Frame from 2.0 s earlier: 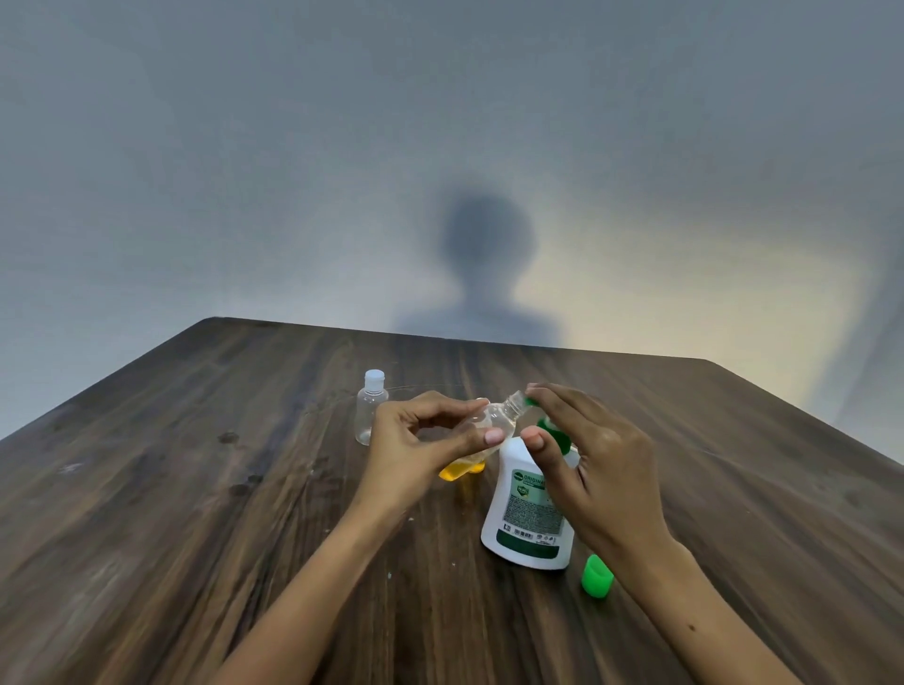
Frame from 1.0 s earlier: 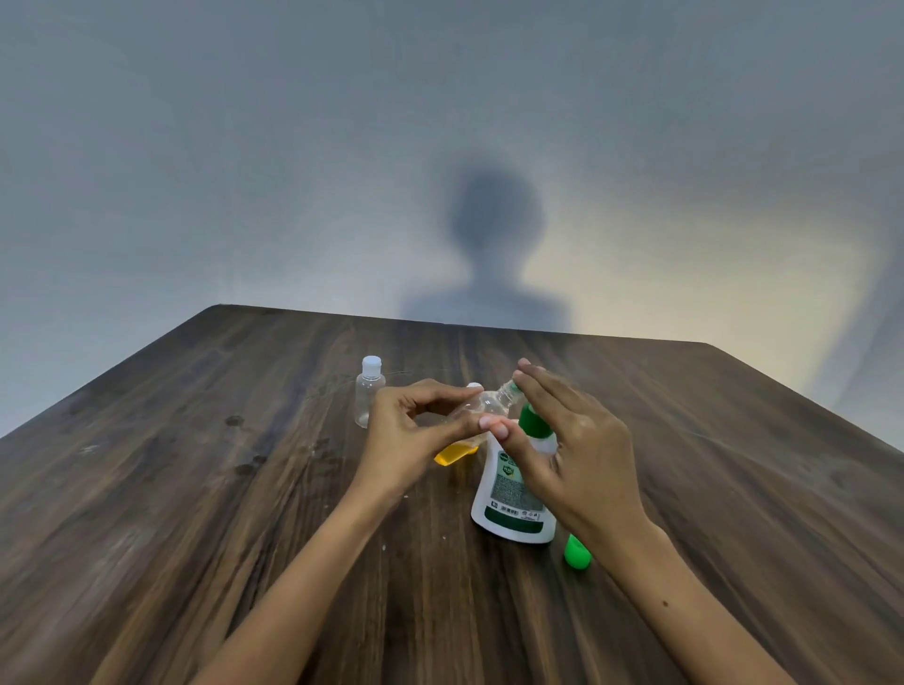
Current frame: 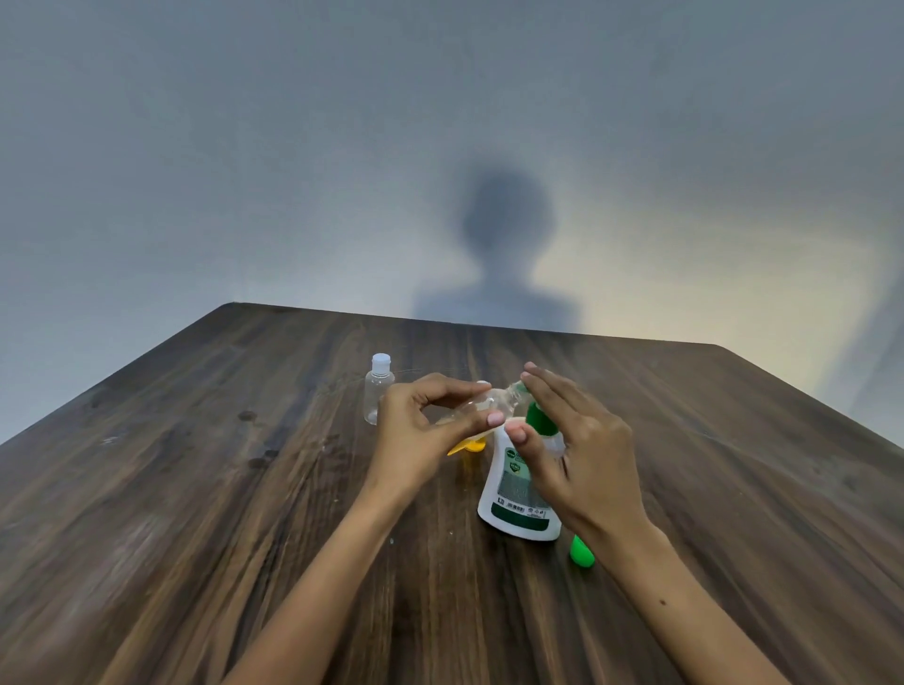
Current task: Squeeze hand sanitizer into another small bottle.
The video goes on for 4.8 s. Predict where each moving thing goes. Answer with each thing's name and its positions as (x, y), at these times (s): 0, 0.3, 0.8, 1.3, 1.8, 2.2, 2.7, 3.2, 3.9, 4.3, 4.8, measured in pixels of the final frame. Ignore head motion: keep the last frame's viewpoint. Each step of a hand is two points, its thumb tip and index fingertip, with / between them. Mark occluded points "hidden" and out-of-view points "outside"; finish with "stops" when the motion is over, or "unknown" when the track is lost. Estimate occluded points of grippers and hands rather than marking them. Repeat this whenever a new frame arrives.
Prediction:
right hand: (512, 406)/(519, 376) (519, 399)/(522, 371) (524, 396)/(520, 374) (524, 389)/(521, 363) (527, 387)/(520, 365) (528, 388)/(522, 367) (519, 397)/(521, 375) stops

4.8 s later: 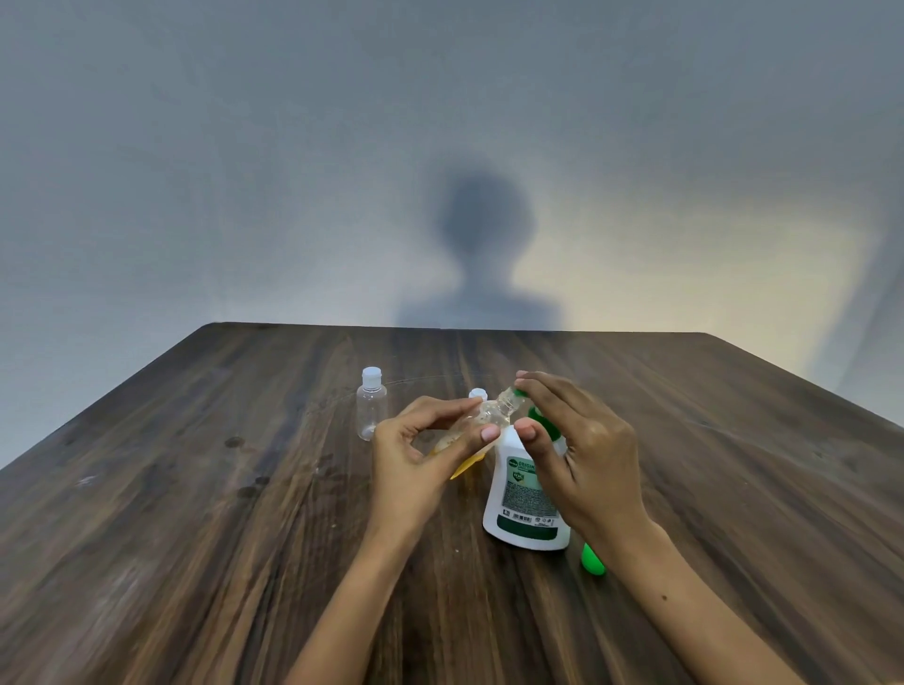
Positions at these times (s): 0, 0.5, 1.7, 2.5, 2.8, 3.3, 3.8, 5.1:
left hand: (493, 429)/(479, 396) (495, 429)/(477, 399) (493, 425)/(468, 406) stops

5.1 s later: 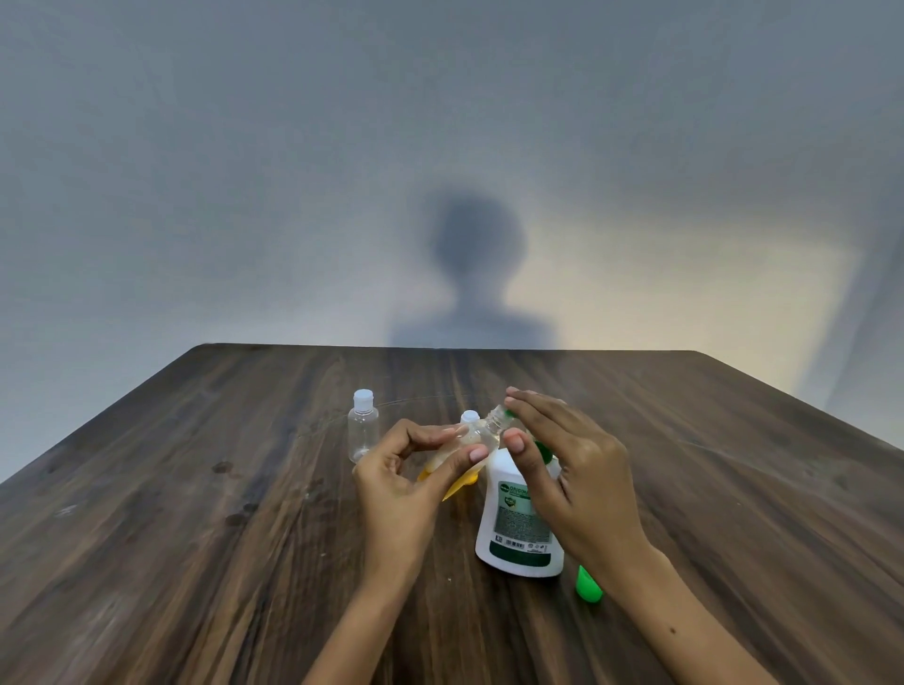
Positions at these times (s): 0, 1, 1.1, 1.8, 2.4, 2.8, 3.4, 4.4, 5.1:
right hand: (513, 423)/(506, 397) (523, 414)/(508, 392) (513, 420)/(504, 397) (525, 416)/(510, 391) (521, 427)/(510, 397) (515, 429)/(508, 393) (514, 429)/(510, 403) (531, 412)/(507, 400) (544, 406)/(511, 400)

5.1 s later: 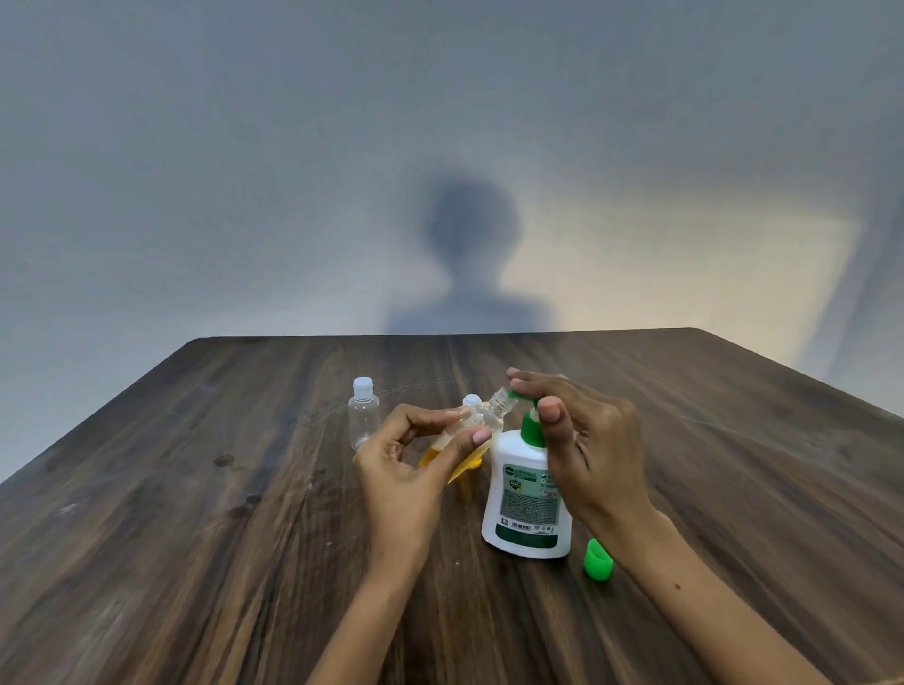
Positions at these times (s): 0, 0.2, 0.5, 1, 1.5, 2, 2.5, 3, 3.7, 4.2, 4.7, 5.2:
right hand: (548, 383)/(513, 380) (549, 395)/(516, 379) (531, 413)/(512, 385) (536, 404)/(512, 375) (528, 401)/(510, 379) (527, 402)/(510, 385) (535, 393)/(513, 376) (530, 400)/(511, 380) (534, 397)/(512, 379) (532, 401)/(511, 384) (537, 390)/(514, 374) (524, 394)/(509, 380)

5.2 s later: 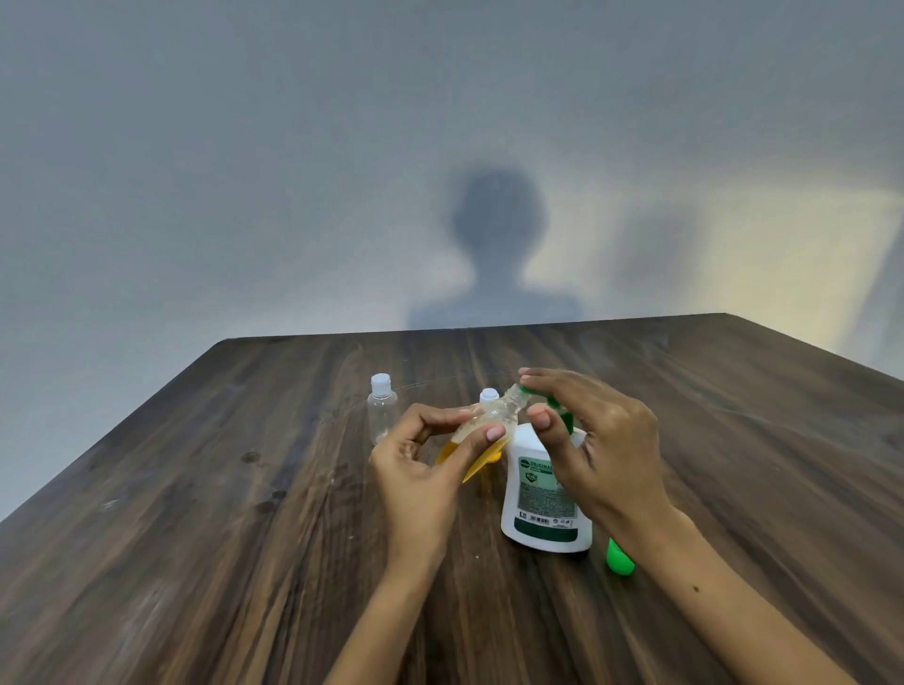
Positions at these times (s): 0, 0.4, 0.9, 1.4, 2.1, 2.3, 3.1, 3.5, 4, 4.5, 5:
right hand: (537, 390)/(524, 376) (535, 402)/(524, 379) (543, 397)/(528, 375) (539, 393)/(526, 373) (540, 396)/(525, 372) (531, 404)/(523, 382) (538, 406)/(524, 381) (548, 398)/(527, 379) (557, 398)/(527, 371) (564, 392)/(530, 371) (565, 384)/(529, 376)

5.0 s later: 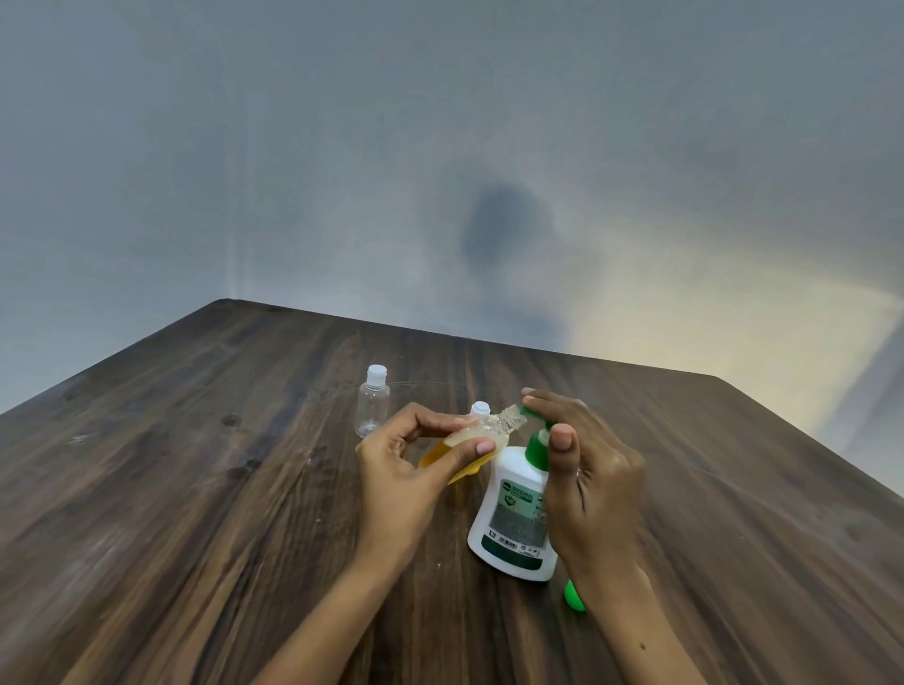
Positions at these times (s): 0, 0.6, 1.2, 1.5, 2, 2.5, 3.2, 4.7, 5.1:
left hand: (487, 444)/(463, 424) (488, 445)/(464, 423) (485, 443)/(471, 410) (485, 446)/(472, 417) (487, 447)/(475, 420) stops

